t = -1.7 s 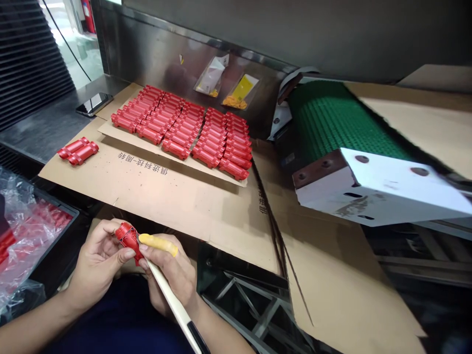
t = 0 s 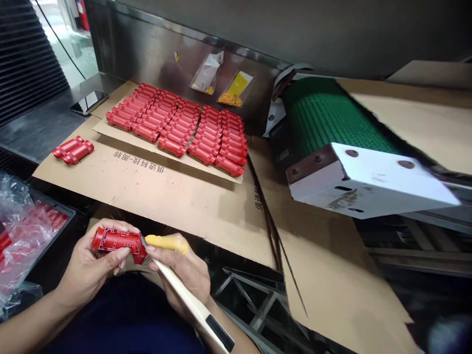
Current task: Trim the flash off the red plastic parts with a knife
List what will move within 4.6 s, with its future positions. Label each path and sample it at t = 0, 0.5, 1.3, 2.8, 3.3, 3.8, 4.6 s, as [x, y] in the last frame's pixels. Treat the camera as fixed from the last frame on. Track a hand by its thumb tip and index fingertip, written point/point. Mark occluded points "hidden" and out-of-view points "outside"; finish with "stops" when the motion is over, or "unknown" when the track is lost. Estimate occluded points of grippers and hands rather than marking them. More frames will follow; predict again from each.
cream utility knife: [190, 300] [202, 322] [180, 303] [192, 301] [187, 315] [222, 274] [218, 269]
red plastic part: [119, 242] [123, 234] [119, 248] [127, 234] [128, 238] [106, 186] [97, 169]
left hand: [127, 245]/[125, 232] [127, 233]/[127, 238] [132, 251]/[125, 238] [127, 235]/[132, 224] [128, 236]/[131, 219] [118, 197]/[109, 180] [116, 115]/[120, 123]
right hand: [153, 261]/[146, 251] [146, 300]/[143, 288] [153, 261]/[145, 250] [150, 273]/[141, 265] [145, 276]/[135, 277] [186, 239]/[182, 232] [189, 240]/[181, 239]

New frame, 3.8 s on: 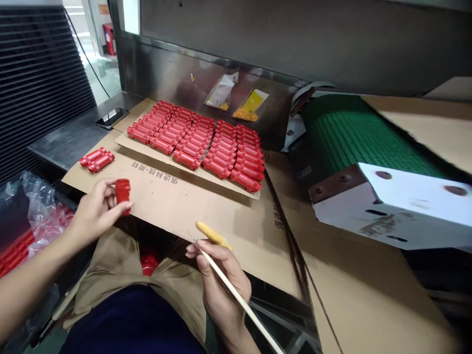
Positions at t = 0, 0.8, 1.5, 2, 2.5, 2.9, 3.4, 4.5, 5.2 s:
cream utility knife: [237, 296] [233, 291] [210, 270] [185, 324] [197, 319] [195, 319] [197, 316] [193, 323] [193, 325]
red plastic part: [123, 195] [116, 179] [110, 165] stops
red plastic part: [139, 136] [140, 135] [160, 245] [149, 246] [143, 245] [143, 245] [142, 244] [146, 255] [145, 257]
left hand: [134, 206]/[126, 190] [137, 130]/[139, 137] [148, 245]/[144, 244] [150, 233]/[145, 222] [140, 236]/[140, 229] [141, 236]/[142, 227] [140, 235]/[142, 226] [150, 239]/[161, 235] [150, 241]/[161, 237]
right hand: [199, 254]/[196, 247] [202, 256]/[194, 253] [172, 251]/[174, 259] [155, 272]/[151, 271] [162, 291]/[155, 276] [159, 289]/[152, 278] [160, 289]/[153, 277] [152, 297]/[144, 287] [153, 298]/[145, 292]

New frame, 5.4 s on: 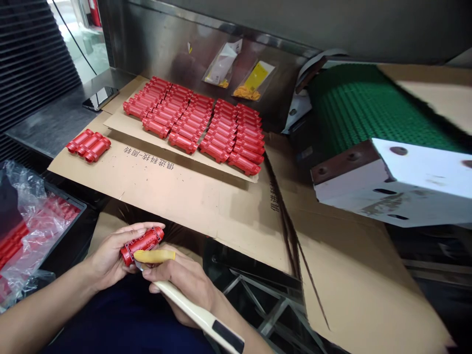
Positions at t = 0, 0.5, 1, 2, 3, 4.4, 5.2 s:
cream utility knife: [192, 310] [198, 293] [192, 301] [202, 255] [196, 294] [211, 280] [198, 302]
red plastic part: [142, 245] [137, 230] [134, 232] [137, 234] [135, 233] [142, 245] [131, 234]
left hand: [148, 228]/[159, 224] [131, 223]/[127, 212] [131, 229]/[126, 219] [134, 231]/[131, 216] [131, 228]/[126, 217] [138, 238]/[135, 220] [138, 236]/[135, 225]
right hand: [150, 282]/[140, 278] [163, 264]/[160, 254] [162, 263]/[156, 253] [168, 248]/[166, 242] [163, 264]/[157, 256] [174, 247]/[171, 240] [165, 261]/[158, 250]

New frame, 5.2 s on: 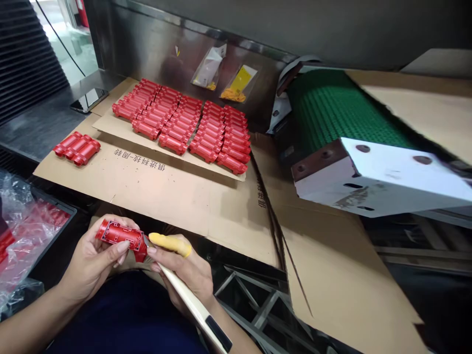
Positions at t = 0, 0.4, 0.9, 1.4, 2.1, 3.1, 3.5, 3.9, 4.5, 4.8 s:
cream utility knife: [189, 300] [187, 299] [179, 315] [184, 298] [181, 298] [186, 307] [186, 311] [206, 281] [203, 276] [213, 266]
red plastic part: [122, 237] [121, 238] [125, 231] [122, 243] [121, 246] [129, 235] [131, 239] [133, 249] [98, 156] [100, 147]
left hand: [129, 238]/[126, 227] [129, 241]/[125, 228] [133, 228]/[129, 235] [134, 246]/[122, 234] [135, 250]/[124, 236] [124, 230]/[132, 214] [129, 233]/[137, 216] [128, 237]/[138, 211] [108, 163]/[96, 152] [114, 143]/[88, 117]
right hand: [156, 262]/[149, 251] [154, 262]/[146, 251] [149, 280]/[136, 274] [156, 258]/[148, 243] [155, 259]/[145, 246] [146, 280]/[137, 265] [144, 281]/[132, 276] [171, 251]/[168, 242] [171, 245]/[167, 236] [183, 237]/[179, 230]

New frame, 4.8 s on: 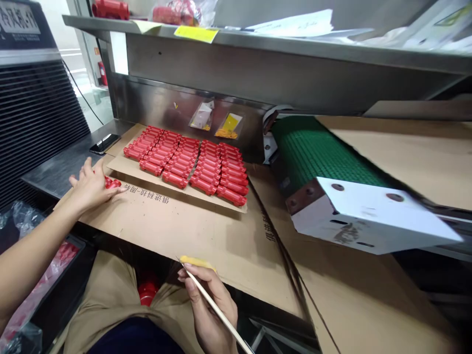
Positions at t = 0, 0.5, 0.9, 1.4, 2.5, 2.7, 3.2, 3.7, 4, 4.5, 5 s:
cream utility knife: [218, 310] [216, 306] [229, 298] [204, 294] [200, 344] [203, 303] [195, 348] outside outside outside [194, 337]
red plastic part: [133, 154] [129, 157] [128, 212] [149, 274] [146, 270] [140, 270] [138, 267] [138, 281] [139, 280] [139, 281] [134, 266]
left hand: [124, 179]/[104, 158] [127, 161]/[130, 153] [125, 217]/[125, 204] [136, 260]/[129, 275] [152, 265]/[143, 249] [144, 265]/[137, 247] [135, 260]/[136, 245] [145, 259]/[156, 257] [145, 261]/[156, 260] [145, 261]/[156, 260] [129, 257]/[121, 246]
right hand: [186, 275]/[181, 267] [180, 275]/[175, 272] [189, 268]/[182, 266] [170, 273]/[169, 288] [157, 293]/[153, 293] [164, 283]/[164, 295] [162, 315]/[153, 299] [144, 333]/[134, 315] [143, 330]/[134, 313] [142, 325]/[132, 321] [161, 302]/[156, 291]

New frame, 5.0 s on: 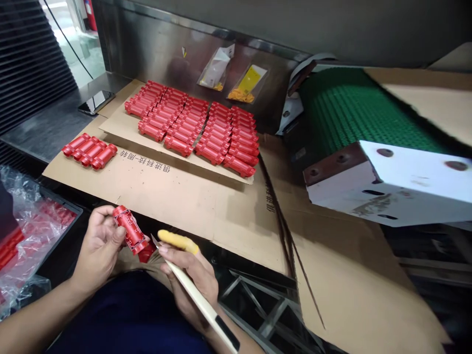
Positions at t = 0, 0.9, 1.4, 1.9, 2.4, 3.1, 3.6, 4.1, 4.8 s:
cream utility knife: [195, 296] [192, 308] [198, 301] [192, 251] [188, 303] [188, 304] [185, 300] [208, 251] [195, 304]
red plastic part: [133, 233] [129, 237] [134, 236] [135, 239] [136, 240] [136, 242] [136, 242] [137, 256] [126, 241]
left hand: [128, 224]/[120, 213] [130, 235]/[113, 223] [130, 225]/[123, 220] [133, 242]/[121, 229] [138, 241]/[130, 233] [140, 245]/[133, 235] [141, 246]/[131, 234] [138, 235]/[150, 224] [132, 240]/[126, 229]
right hand: [162, 265]/[157, 256] [161, 270]/[155, 257] [161, 263]/[154, 256] [170, 251]/[163, 247] [156, 262]/[151, 251] [153, 267]/[147, 252] [153, 263]/[146, 253] [171, 237]/[167, 238] [160, 267]/[155, 253]

